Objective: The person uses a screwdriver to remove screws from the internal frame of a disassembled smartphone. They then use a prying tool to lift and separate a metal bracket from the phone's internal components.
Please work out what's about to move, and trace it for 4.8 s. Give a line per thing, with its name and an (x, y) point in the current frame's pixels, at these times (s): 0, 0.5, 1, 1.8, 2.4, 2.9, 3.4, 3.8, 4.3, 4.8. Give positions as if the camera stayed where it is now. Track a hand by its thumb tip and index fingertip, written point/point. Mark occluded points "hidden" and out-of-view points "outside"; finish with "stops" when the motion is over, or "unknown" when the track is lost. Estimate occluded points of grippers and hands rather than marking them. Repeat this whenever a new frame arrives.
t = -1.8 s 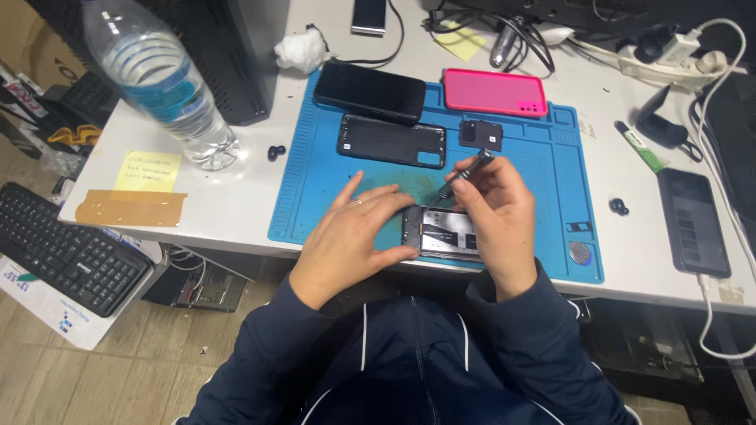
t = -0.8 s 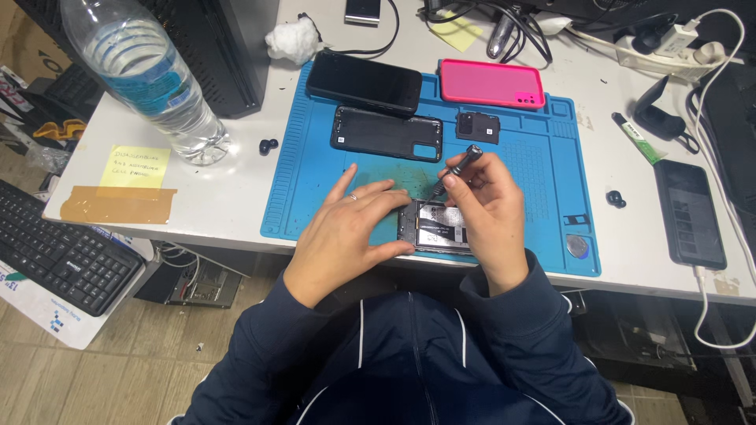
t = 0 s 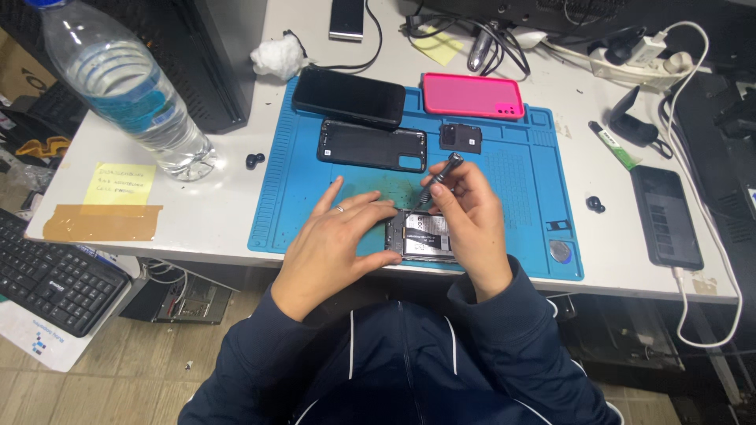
dark metal precision screwdriver: (435, 183) (427, 189) (419, 203) (414, 192) (422, 191) (419, 201) (412, 199) stops
left hand: (399, 262)/(398, 213) (398, 262)/(398, 211) (411, 222)/(411, 206) (372, 215)/(386, 204) (402, 269)/(395, 200) (401, 269)/(385, 210) stops
right hand: (434, 185)/(432, 172) (410, 192)/(425, 182) (417, 193)/(402, 186) (417, 201)/(421, 154) (421, 200)/(438, 154) (420, 205)/(427, 166) (406, 211)/(425, 162) (428, 199)/(430, 157) (412, 200)/(433, 152) (410, 204)/(429, 155)

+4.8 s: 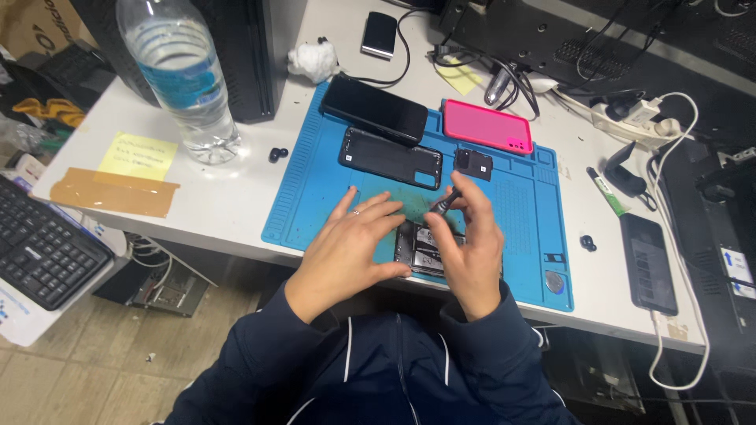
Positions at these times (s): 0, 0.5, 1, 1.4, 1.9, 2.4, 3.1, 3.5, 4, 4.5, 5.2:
dark metal precision screwdriver: (439, 207) (438, 208) (440, 207) (442, 203) (444, 204) (455, 204) (502, 222) stops
left hand: (408, 276)/(403, 220) (408, 273)/(401, 218) (407, 276)/(402, 220) (410, 275)/(405, 219) (411, 278)/(407, 219) (349, 186)/(358, 173) (387, 205)/(394, 203) (415, 245)/(415, 244) (420, 244)/(418, 243) (414, 245)/(426, 242) (417, 244)/(415, 241)
right hand: (431, 215)/(460, 171) (442, 216)/(456, 176) (439, 213)/(462, 176) (436, 212)/(458, 173) (433, 214)/(463, 172) (440, 219)/(468, 173) (499, 224)/(542, 191) (499, 230)/(539, 197) stops

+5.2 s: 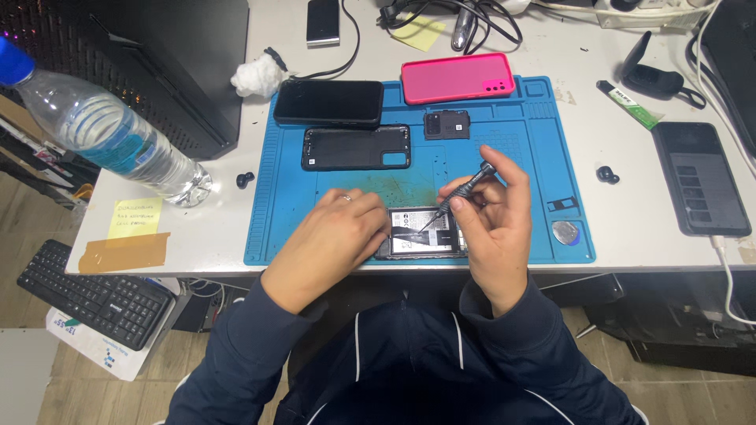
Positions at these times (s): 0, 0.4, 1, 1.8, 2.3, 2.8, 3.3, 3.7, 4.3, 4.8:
dark metal precision screwdriver: (459, 192) (459, 195) (458, 198) (462, 193) (461, 193) (458, 193) (395, 187) (391, 191) (391, 191) (377, 211)
left hand: (383, 233)/(382, 230) (382, 238)/(381, 237) (385, 232)/(381, 232) (389, 235)/(388, 233) (382, 237)/(385, 232) (366, 229)/(375, 218) (380, 266)/(370, 203) stops
right hand: (455, 199)/(488, 149) (457, 201)/(488, 152) (457, 201)/(485, 152) (457, 201)/(483, 152) (455, 202)/(482, 152) (452, 199)/(481, 149) (392, 199)/(405, 146) (390, 199)/(399, 148) (391, 200)/(400, 150) (386, 214)/(373, 174)

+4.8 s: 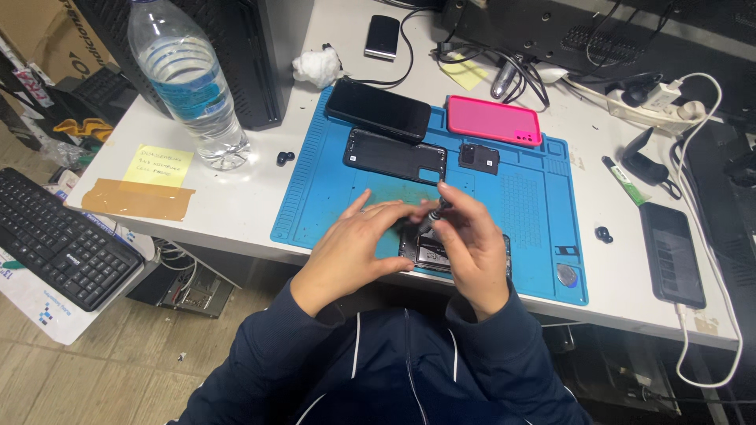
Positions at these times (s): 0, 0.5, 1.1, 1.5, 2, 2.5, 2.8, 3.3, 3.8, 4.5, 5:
left hand: (412, 269)/(414, 211) (409, 271)/(416, 211) (412, 271)/(415, 210) (413, 269)/(413, 209) (412, 277)/(414, 209) (413, 279)/(416, 213) (417, 278)/(418, 210) (415, 272)/(418, 207) (414, 275)/(416, 210) (349, 180)/(355, 175) (353, 182)/(356, 179)
right hand: (438, 222)/(439, 182) (421, 226)/(443, 176) (423, 223)/(450, 175) (442, 220)/(442, 182) (429, 226)/(434, 184) (427, 224)/(443, 182) (438, 227)/(442, 185) (424, 227)/(440, 185) (425, 233)/(438, 195) (430, 224)/(452, 186) (435, 229)/(447, 190)

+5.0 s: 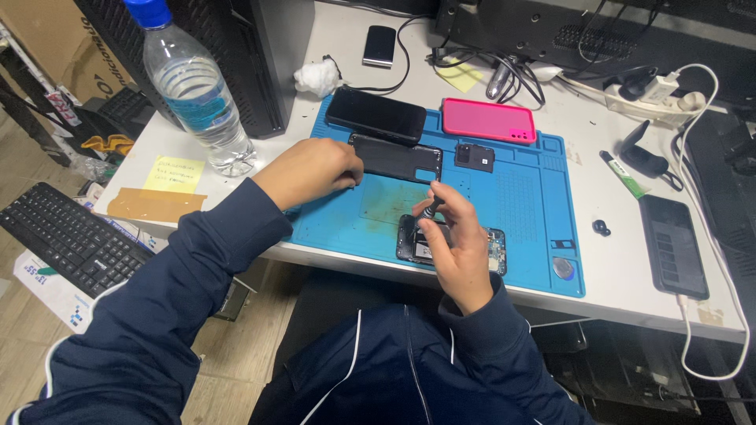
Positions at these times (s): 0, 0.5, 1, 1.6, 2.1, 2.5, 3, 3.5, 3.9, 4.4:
dark metal precision screwdriver: (428, 211) (431, 211) (436, 210) (438, 210) (436, 209) (468, 204) (482, 208) stops
left hand: (350, 182)/(354, 179) (353, 183)/(353, 180) (353, 180)/(354, 178) (352, 178)/(352, 175) (354, 187)/(355, 183) (371, 196)/(368, 189) (397, 254)/(401, 251) (400, 250)/(405, 249) (401, 253)/(407, 251) (402, 260)/(404, 258)
right hand: (426, 222)/(434, 184) (428, 221)/(440, 184) (431, 220)/(445, 181) (433, 220)/(449, 182) (433, 221)/(448, 181) (459, 212)/(497, 170) (476, 214)/(511, 176) (474, 215)/(504, 178) stops

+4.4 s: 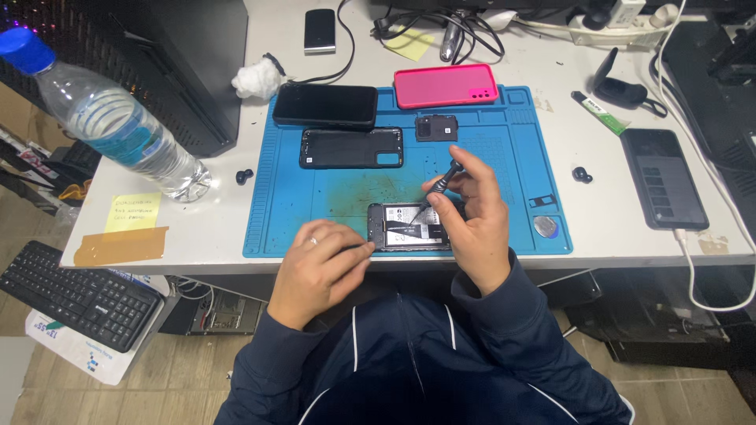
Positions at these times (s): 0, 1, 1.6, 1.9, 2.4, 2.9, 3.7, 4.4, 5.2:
left hand: (371, 255)/(373, 252) (361, 271)/(371, 253) (313, 195)/(320, 188) (310, 191)/(317, 190) (336, 207)/(337, 202) (387, 250)/(389, 247) (385, 248)/(388, 246) (384, 249)/(388, 243) (380, 249)/(382, 240)

